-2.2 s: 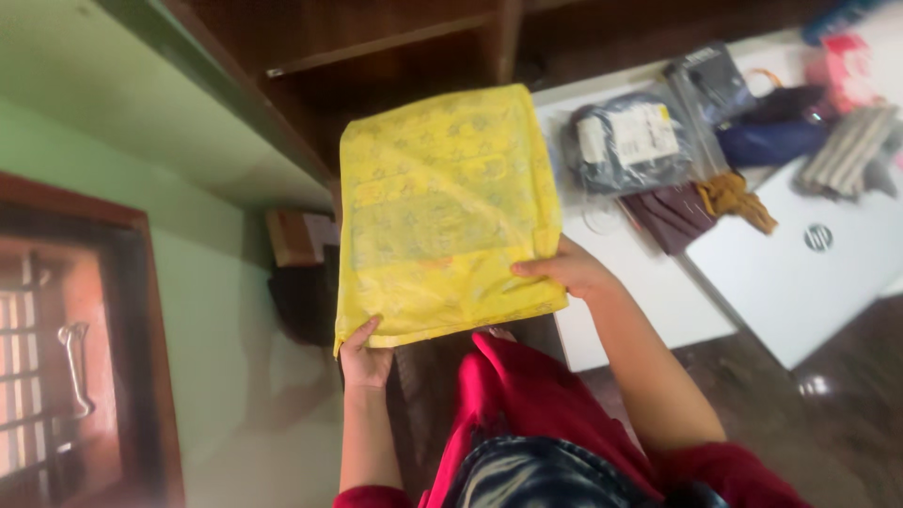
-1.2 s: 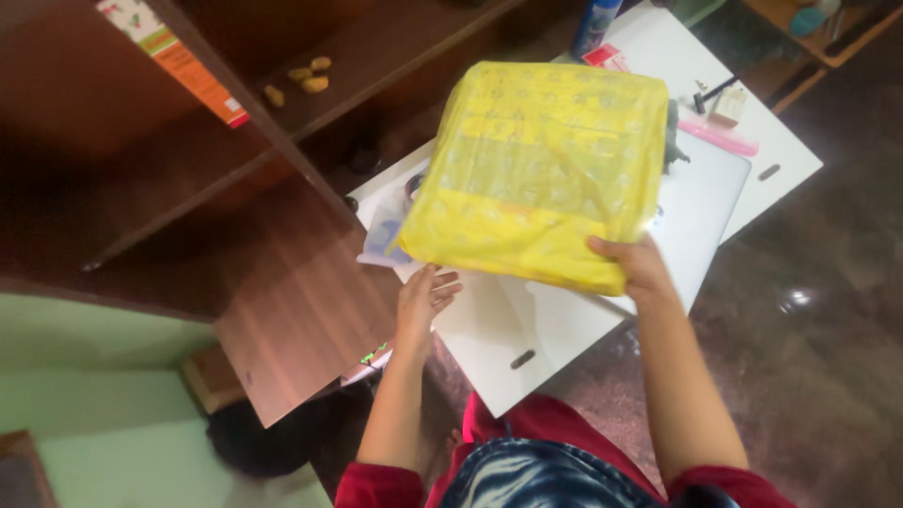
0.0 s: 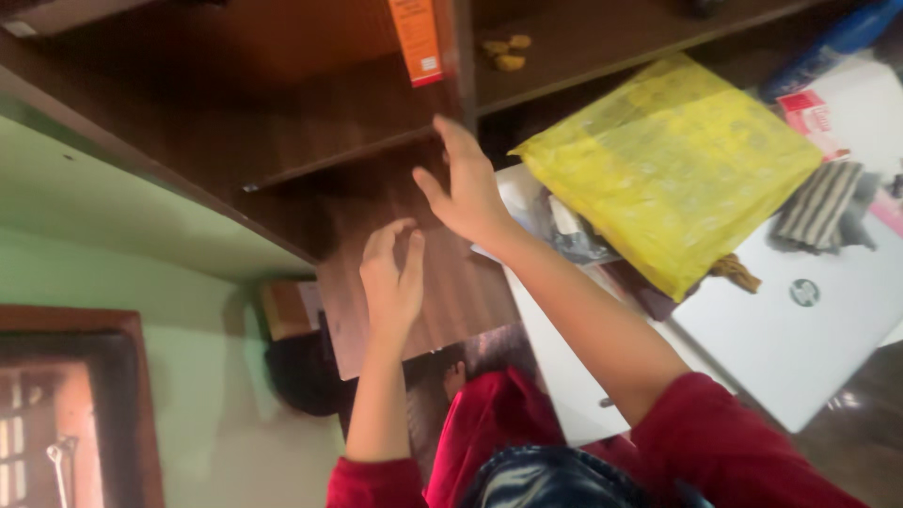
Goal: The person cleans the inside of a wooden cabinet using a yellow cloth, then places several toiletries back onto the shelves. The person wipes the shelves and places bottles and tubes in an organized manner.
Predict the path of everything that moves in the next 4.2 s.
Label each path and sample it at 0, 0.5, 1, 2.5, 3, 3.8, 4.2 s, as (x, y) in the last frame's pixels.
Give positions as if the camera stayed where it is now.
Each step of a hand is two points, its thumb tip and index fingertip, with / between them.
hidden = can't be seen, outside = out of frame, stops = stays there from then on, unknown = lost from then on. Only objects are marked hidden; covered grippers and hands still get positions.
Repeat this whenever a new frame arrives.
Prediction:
tall orange carton: (416, 37) (412, 22) (381, 36) (610, 38) stops
mustard yellow cloth: (734, 271) (734, 271) (734, 271) (734, 271) (734, 271) (804, 276) (718, 272)
left hand: (416, 235)/(409, 224) (334, 216)/(336, 206) (321, 203)/(323, 191) (581, 245)/(578, 208) (661, 362)/(673, 341) (715, 334)/(721, 301) (645, 280)/(641, 256)
right hand: (419, 171)/(438, 116) (357, 52)/(436, 11) (350, 81)/(383, 52) (595, 223)/(615, 212) (719, 335)/(732, 330) (856, 272)/(833, 273) (749, 282)/(749, 260)

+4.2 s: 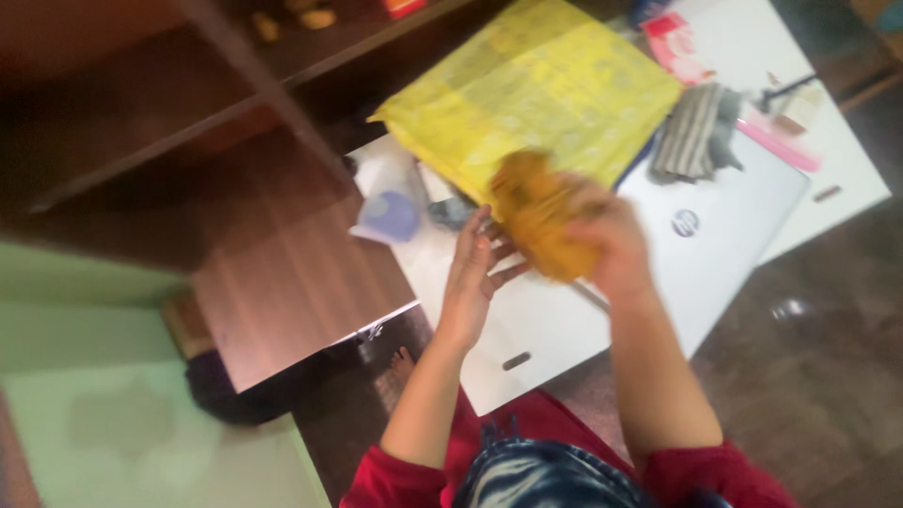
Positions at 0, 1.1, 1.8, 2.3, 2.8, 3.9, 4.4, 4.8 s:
mustard yellow cloth: (543, 216) (195, 58) outside (75, 34) (144, 13) (132, 56) (68, 151) (285, 133)
left hand: (479, 237)/(487, 209) (117, 184)/(19, 152) outside (5, 136)/outside outside outside (119, 231)/(66, 195) (205, 234)/(172, 211)
right hand: (576, 221)/(574, 197) (138, 48)/(162, 37) outside (53, 75)/(66, 55) (154, 53)/(166, 53) (91, 68)/(121, 77) (136, 174)/(80, 161) (271, 173)/(281, 134)

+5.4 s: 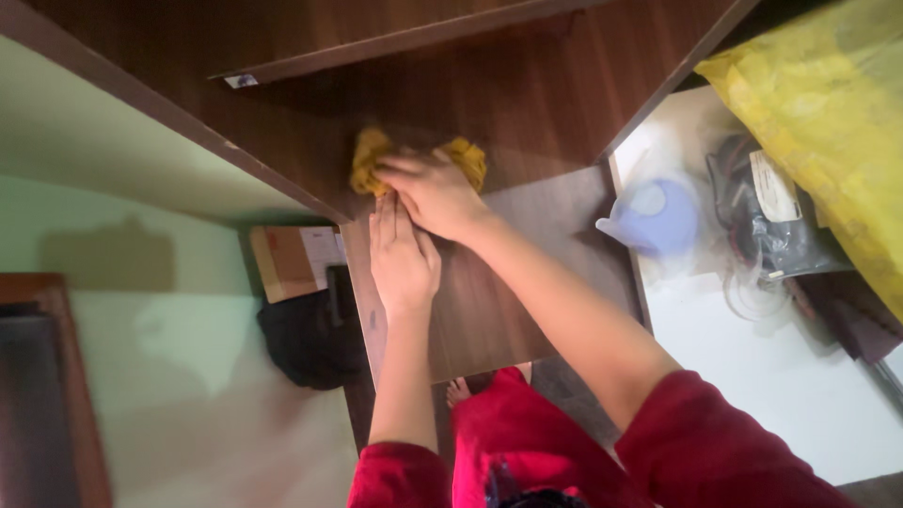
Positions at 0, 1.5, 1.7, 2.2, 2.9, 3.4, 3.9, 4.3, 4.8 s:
mustard yellow cloth: (409, 159) (484, 286) (534, 188) (518, 140) (523, 208) (529, 296) (455, 269) (490, 337) (523, 335)
left hand: (413, 229)/(395, 191) (398, 236)/(389, 204) (451, 240)/(435, 196) (451, 241)/(441, 198) (431, 243)/(423, 207) (425, 299)/(413, 263) (376, 311)/(361, 274) (424, 314)/(406, 268) (492, 321)/(472, 282)
right hand: (404, 183)/(388, 166) (498, 300)/(483, 281) (510, 205)/(523, 173) (524, 127)/(540, 94) (508, 229)/(518, 188) (527, 316)/(531, 285) (421, 262)/(405, 233) (469, 354)/(457, 345) (522, 356)/(520, 341)

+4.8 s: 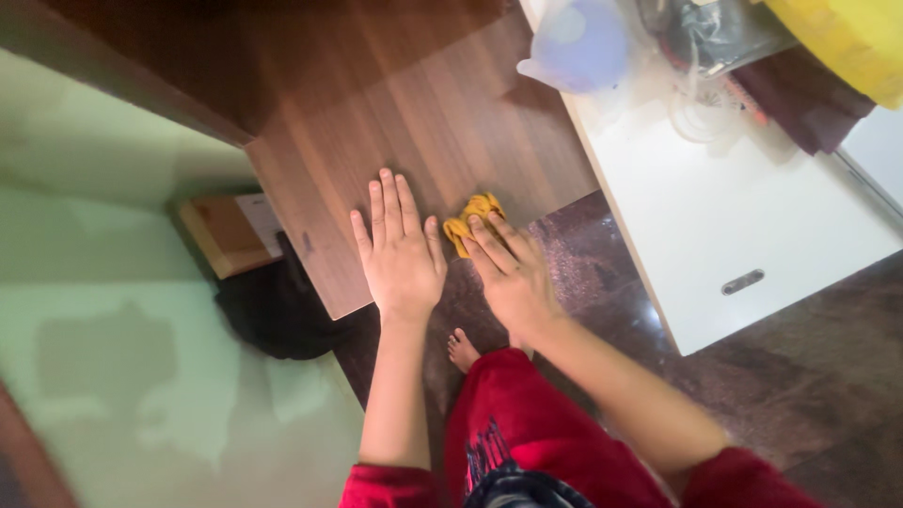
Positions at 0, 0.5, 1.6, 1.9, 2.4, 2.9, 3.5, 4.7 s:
mustard yellow cloth: (473, 224) (492, 227) (531, 186) (457, 244) (517, 129) (468, 134) (359, 95) (350, 160)
left hand: (431, 218)/(394, 177) (431, 221)/(399, 178) (427, 223)/(397, 180) (424, 221)/(394, 177) (418, 219)/(388, 177) (401, 196)/(365, 150) (307, 152)/(267, 121) (305, 146)/(248, 116)
right hand: (478, 251)/(469, 232) (491, 261)/(487, 240) (544, 189)/(541, 151) (463, 268)/(464, 245) (519, 136)/(533, 89) (464, 170)/(478, 118) (383, 127)/(368, 83) (372, 178)/(341, 160)

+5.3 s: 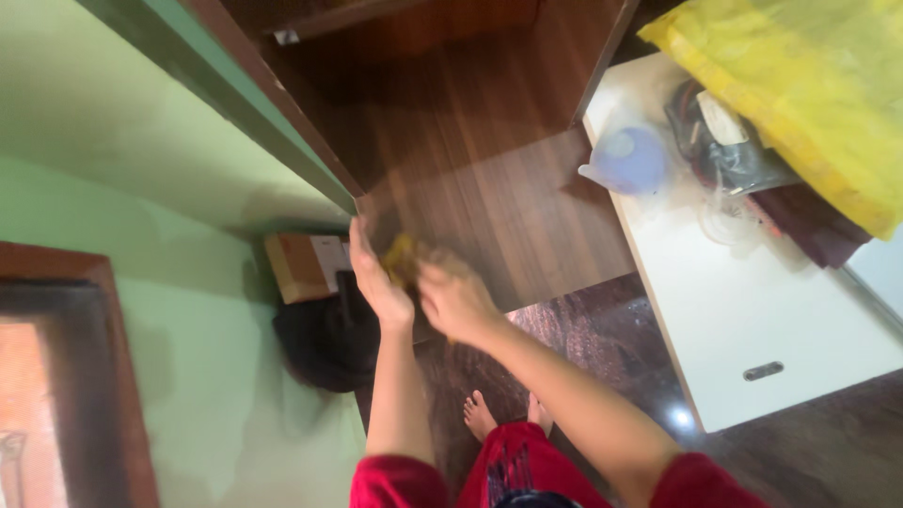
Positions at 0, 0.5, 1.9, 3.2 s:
mustard yellow cloth: (405, 262) (499, 143) (558, 37) (583, 239)
left hand: (361, 257)/(356, 219) (439, 239)/(415, 188) outside (467, 27)/outside
right hand: (427, 295)/(422, 278) (519, 168)/(513, 128) (528, 83)/(540, 66) (574, 80)/(577, 54)

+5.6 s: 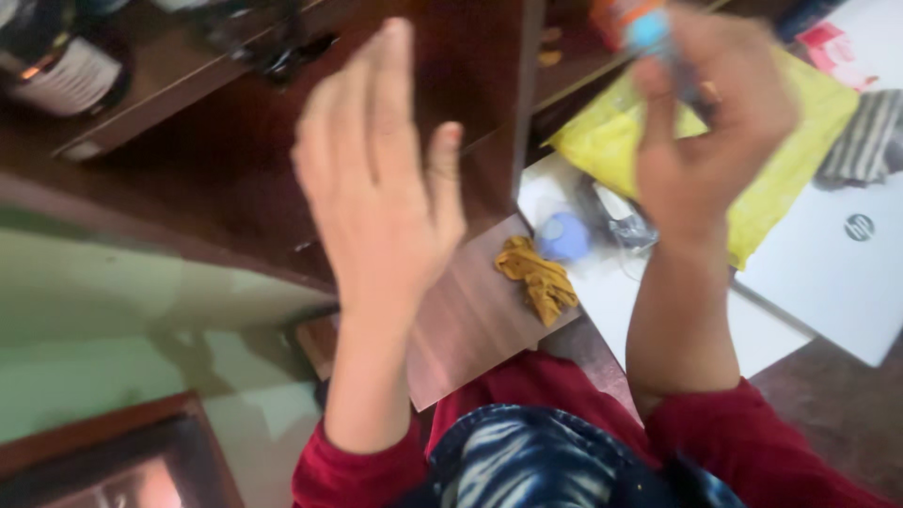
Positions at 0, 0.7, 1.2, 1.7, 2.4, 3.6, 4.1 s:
black hair claw clip: (282, 54) (282, 54) (282, 54) (271, 46) (526, 190) hidden hidden
left hand: (444, 124)/(400, 44) outside (500, 67)/(500, 41) (296, 161)/(306, 134) (474, 178)/(469, 165) unknown

